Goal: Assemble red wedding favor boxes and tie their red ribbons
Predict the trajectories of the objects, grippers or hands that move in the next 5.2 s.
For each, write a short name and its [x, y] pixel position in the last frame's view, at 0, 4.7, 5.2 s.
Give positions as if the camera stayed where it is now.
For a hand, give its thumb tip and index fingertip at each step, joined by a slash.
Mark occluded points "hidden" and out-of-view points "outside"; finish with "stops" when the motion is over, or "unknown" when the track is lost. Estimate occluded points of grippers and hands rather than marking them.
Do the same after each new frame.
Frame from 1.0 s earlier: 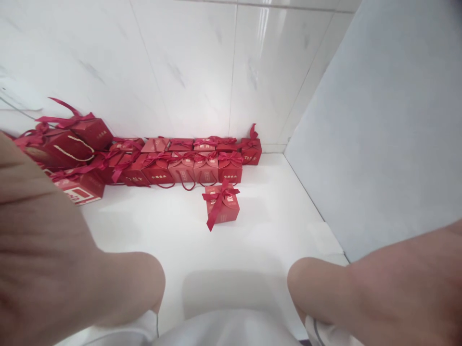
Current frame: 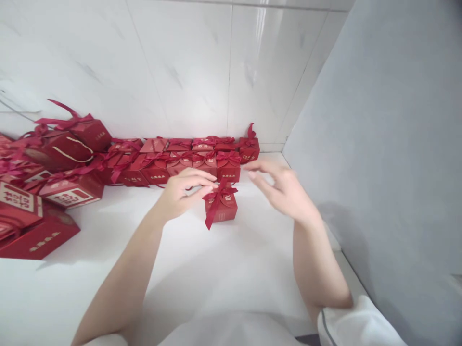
right hand: [262, 170]/[253, 165] [264, 187]/[259, 182] [243, 184]/[236, 184]

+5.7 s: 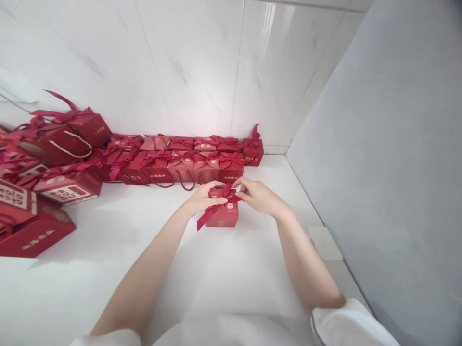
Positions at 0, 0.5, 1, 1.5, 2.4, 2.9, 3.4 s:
small red favor box with ribbon bow: [222, 209] [224, 209] [219, 208] [218, 211] [216, 195] [220, 205] [216, 199]
left hand: [229, 200]/[227, 187] [229, 198]/[227, 185] [210, 197]/[207, 198] [201, 196]/[212, 188] [199, 189]/[211, 187] [199, 207]/[204, 188] [199, 200]/[201, 183]
right hand: [238, 193]/[235, 190] [240, 193]/[237, 190] [212, 216]/[207, 217] [227, 240]/[219, 231] [231, 197]/[227, 182] unknown

